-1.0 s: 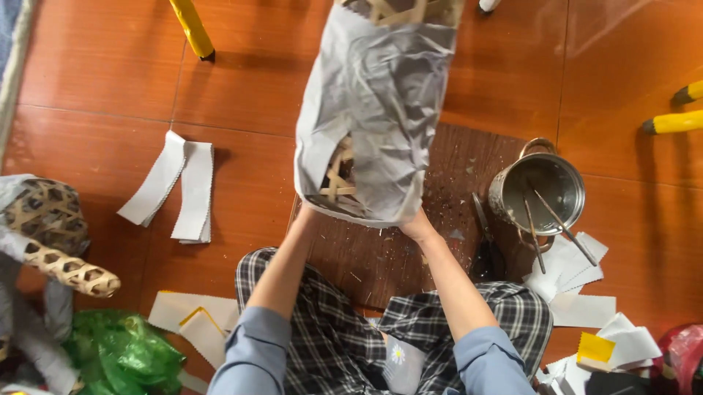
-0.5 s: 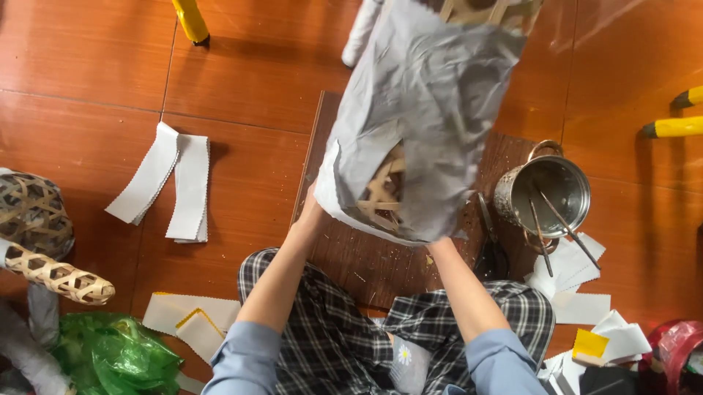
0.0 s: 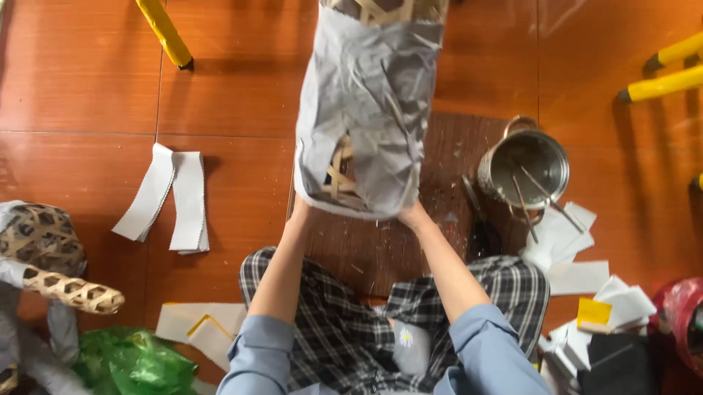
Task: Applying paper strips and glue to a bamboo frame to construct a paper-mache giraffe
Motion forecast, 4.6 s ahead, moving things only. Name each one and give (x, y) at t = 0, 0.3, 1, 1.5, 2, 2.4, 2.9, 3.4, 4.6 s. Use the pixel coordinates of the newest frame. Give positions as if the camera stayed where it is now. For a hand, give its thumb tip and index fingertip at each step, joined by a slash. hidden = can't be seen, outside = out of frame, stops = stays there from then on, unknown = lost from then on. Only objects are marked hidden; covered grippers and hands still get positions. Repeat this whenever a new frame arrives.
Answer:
bamboo giraffe frame partly covered in paper: (368, 93) (369, 90) (403, 54) (423, 39) (315, 79) (345, 72) (327, 85) (333, 89) (377, 81)
left hand: (343, 183)/(311, 148) (338, 204)/(299, 172) (335, 226)/(332, 216) (327, 222)/(330, 216) (256, 217)/(204, 210) (270, 220)/(246, 202) (210, 140)/(192, 116) (151, 138)/(142, 109) (221, 207)/(234, 188)
right hand: (380, 189)/(400, 160) (404, 240)/(411, 212) (379, 241)/(382, 242) (316, 177)/(332, 175) (360, 204)/(360, 189) (367, 182)/(382, 162) (359, 185)/(373, 173) (365, 183)/(381, 170) (361, 179)/(378, 168)

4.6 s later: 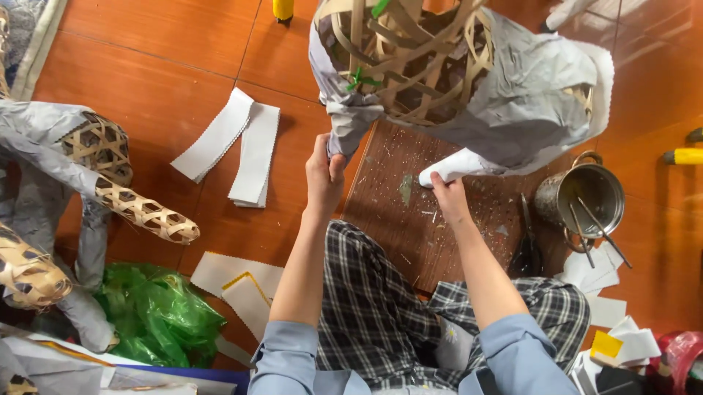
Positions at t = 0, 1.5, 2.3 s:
bamboo giraffe frame partly covered in paper: (467, 82) (448, 64) (489, 54)
left hand: (340, 157)/(339, 144) (341, 147)/(330, 124) (214, 172)/(209, 172)
right hand: (433, 170)/(446, 165) (447, 202)/(443, 183) (413, 259)/(426, 235)

